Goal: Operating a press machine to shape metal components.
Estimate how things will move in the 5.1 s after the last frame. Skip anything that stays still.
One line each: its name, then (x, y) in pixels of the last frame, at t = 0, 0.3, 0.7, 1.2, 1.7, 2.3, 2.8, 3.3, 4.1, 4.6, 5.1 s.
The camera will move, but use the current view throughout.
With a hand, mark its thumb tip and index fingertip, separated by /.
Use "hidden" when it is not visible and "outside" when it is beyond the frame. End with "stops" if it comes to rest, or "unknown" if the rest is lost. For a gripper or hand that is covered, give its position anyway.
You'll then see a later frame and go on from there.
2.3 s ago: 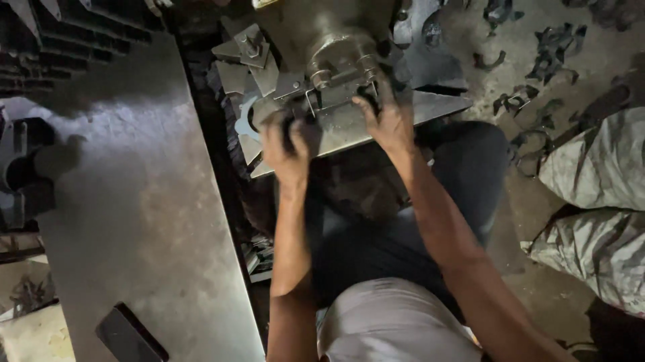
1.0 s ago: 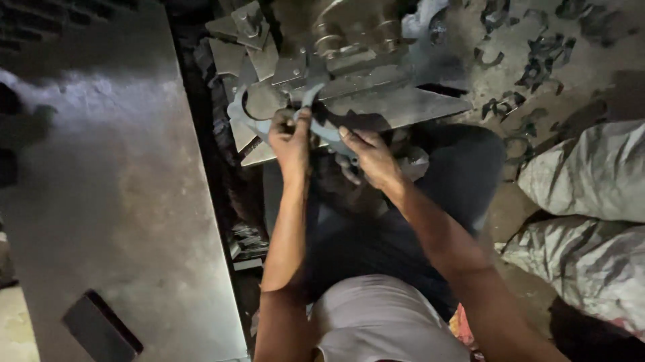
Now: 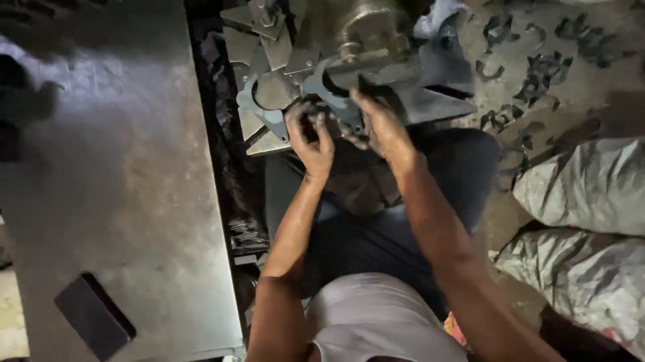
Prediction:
curved blue-grey metal plate: (324, 96) (348, 83) (325, 89) (360, 69) (368, 68) (369, 61) (352, 61) (356, 66) (350, 68) hidden hidden
curved blue-grey metal plate: (249, 103) (249, 103) (249, 103) (249, 103) (249, 103) (249, 103) (249, 103) (249, 103) (242, 100) (233, 95) (309, 117)
left hand: (319, 115)/(307, 105) (329, 99)/(321, 72) (308, 84)/(306, 82) (331, 105)/(334, 92) (335, 109)/(336, 99) (345, 85)/(354, 63) (325, 100)/(309, 83) (321, 98)/(319, 96) (233, 101)/(207, 94) (224, 97)/(215, 104) (301, 108)/(294, 115)
right hand: (357, 90)/(344, 109) (373, 92)/(363, 108) (380, 87)/(364, 85) (357, 108)/(353, 90) (355, 105)/(353, 86) (369, 84)/(384, 72) (371, 90)/(378, 72) (385, 92)/(382, 74) (382, 91)/(388, 81) (374, 105)/(376, 132) (339, 129)/(333, 132)

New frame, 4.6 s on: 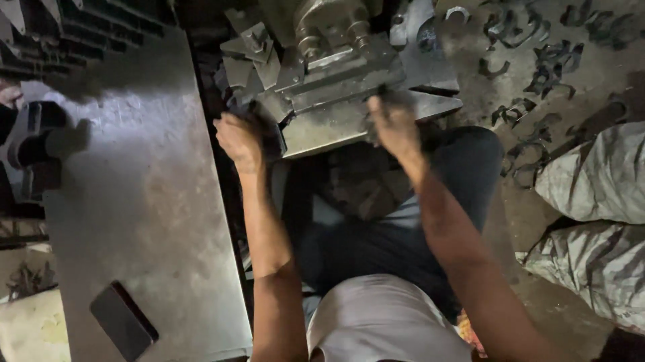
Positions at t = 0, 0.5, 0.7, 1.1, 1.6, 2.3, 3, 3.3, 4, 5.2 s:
curved blue-grey metal plate: (247, 113) (313, 121) (312, 108) (306, 103) (306, 94) (312, 97) (357, 75) (357, 68) (335, 49) (336, 73)
left hand: (240, 116)/(232, 123) (307, 114)/(301, 122) (307, 108)/(305, 118) (301, 114)/(298, 115) (309, 122)/(295, 113) (314, 96)/(314, 94) (330, 116)/(330, 106) (335, 113)/(331, 107) (319, 86)/(307, 68) (304, 104)/(296, 99)
right hand: (377, 101)/(385, 128) (344, 129)/(341, 133) (339, 117)/(335, 130) (334, 109)/(332, 125) (357, 96)/(353, 113) (361, 107)/(352, 109) (350, 110)/(345, 98) (342, 103)/(342, 87) (361, 85)/(371, 61) (357, 82)/(369, 63)

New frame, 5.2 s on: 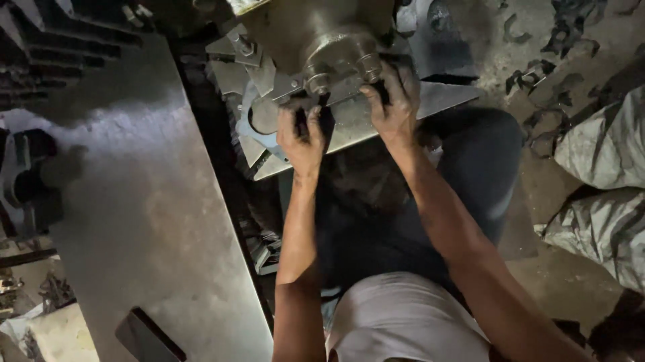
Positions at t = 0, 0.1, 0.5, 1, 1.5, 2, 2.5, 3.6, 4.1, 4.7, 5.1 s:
curved blue-grey metal plate: (343, 80) (343, 87) (378, 60) hidden hidden hidden hidden hidden hidden hidden hidden
curved blue-grey metal plate: (246, 127) (246, 127) (239, 121) (291, 134) (298, 114) (291, 115) (312, 90) (352, 68) (354, 74) (320, 73) (316, 75)
left hand: (309, 112)/(301, 107) (294, 119)/(276, 110) (240, 121)/(228, 134) (279, 126)/(269, 124) (299, 115)/(304, 123) (306, 129)/(307, 132) (308, 103)/(297, 84) (326, 117)/(326, 112) (337, 119)/(338, 105) (306, 108)/(281, 89) (302, 113)/(295, 112)
right hand: (365, 85)/(377, 65) (364, 87)/(380, 62) (429, 77)/(432, 74) (359, 112)/(368, 131) (328, 120)/(331, 136) (326, 114)/(330, 130) (352, 86)/(344, 98) (349, 115)/(339, 99) (349, 101)/(368, 69) (353, 97)/(351, 78) (365, 89)/(351, 75)

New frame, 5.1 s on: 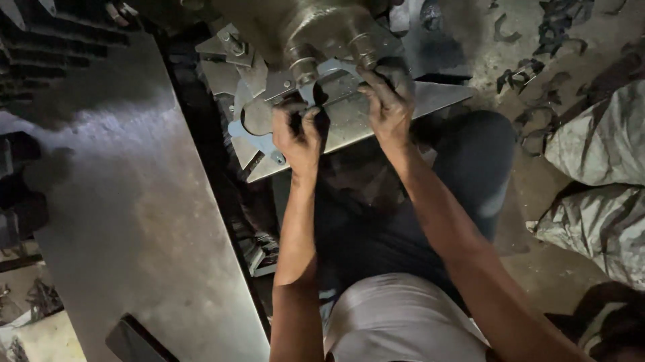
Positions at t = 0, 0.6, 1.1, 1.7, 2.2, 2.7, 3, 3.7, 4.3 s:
curved blue-grey metal plate: (329, 68) (340, 80) (336, 73) hidden hidden hidden hidden hidden hidden
curved blue-grey metal plate: (239, 129) (239, 129) (237, 118) (294, 149) (285, 142) (288, 136) (288, 119) (321, 106) (341, 95)
left hand: (309, 109)/(302, 108) (311, 106)/(305, 104) (239, 119)/(228, 134) (292, 151)/(281, 150) (290, 147)/(296, 150) (312, 166)/(302, 160) (307, 146)/(289, 131) (313, 122)/(316, 116) (325, 142)/(325, 137)
right hand: (373, 84)/(361, 69) (363, 83)/(373, 75) (386, 75)/(395, 61) (342, 159)/(344, 166) (323, 151)/(327, 168) (331, 137)/(330, 151) (343, 133)/(329, 146) (336, 150)/(324, 148) (337, 137)/(331, 129)

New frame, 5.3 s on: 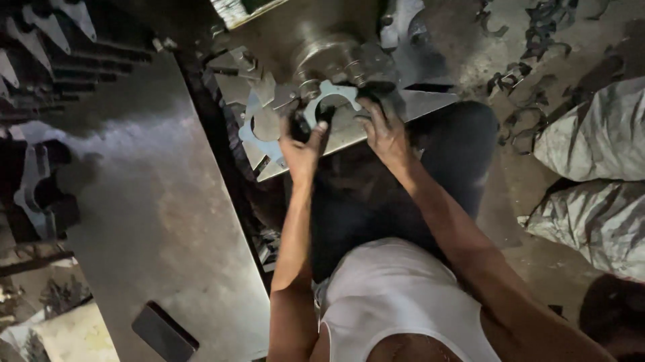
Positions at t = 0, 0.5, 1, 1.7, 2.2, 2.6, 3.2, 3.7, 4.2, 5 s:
curved blue-grey metal plate: (329, 89) (335, 96) (339, 98) (422, 79) hidden hidden hidden hidden hidden hidden
curved blue-grey metal plate: (249, 134) (249, 134) (249, 134) (232, 140) (314, 142) (307, 125) (328, 106) (310, 118) (334, 95) (339, 90)
left hand: (323, 122)/(305, 109) (316, 131)/(312, 126) (316, 127)/(310, 124) (242, 143)/(239, 146) (309, 139)/(312, 149) (305, 138)/(307, 143) (322, 130)/(309, 118) (305, 127)/(307, 128) (311, 137)/(314, 128) (332, 129)/(334, 110)
right hand: (363, 119)/(360, 99) (378, 106)/(367, 94) (370, 106)/(369, 97) (434, 80)/(426, 85) (339, 156)/(336, 170) (332, 138)/(335, 151) (362, 113)/(354, 127) (339, 146)/(332, 152) (329, 134)/(322, 121) (345, 119)/(351, 105)

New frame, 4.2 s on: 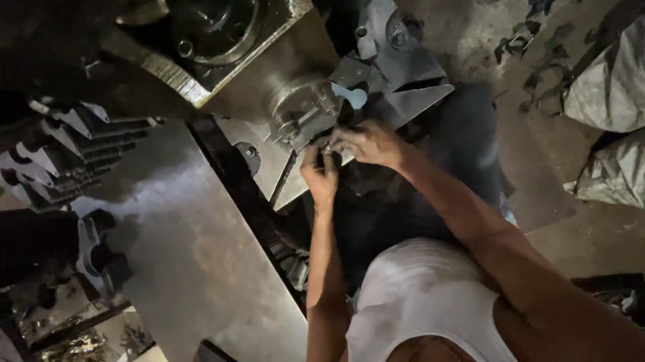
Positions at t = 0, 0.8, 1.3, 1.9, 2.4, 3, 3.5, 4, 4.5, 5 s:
curved blue-grey metal plate: (341, 105) (345, 100) (318, 113) (325, 119) (335, 128) (446, 24) hidden hidden hidden hidden
stack of curved metal plates: (95, 251) (95, 251) (95, 251) (95, 251) (95, 251) (95, 251) (95, 251) (134, 259) (141, 249) (159, 237)
left hand: (328, 150)/(328, 140) (346, 137)/(344, 119) (321, 143)/(298, 138) (318, 151)/(316, 149) (321, 150)/(311, 147) (317, 148)/(308, 146) (199, 212)/(173, 213) (157, 251)/(127, 282) (163, 257)/(154, 273) (177, 247)/(172, 259)
right hand: (345, 143)/(335, 132) (356, 125)/(358, 110) (354, 132)/(350, 114) (366, 115)/(356, 106) (361, 117)/(366, 106) (462, 14)/(463, 30) (336, 147)/(338, 139) (357, 138)/(364, 129) (363, 142)/(371, 134) (358, 139)/(365, 139)

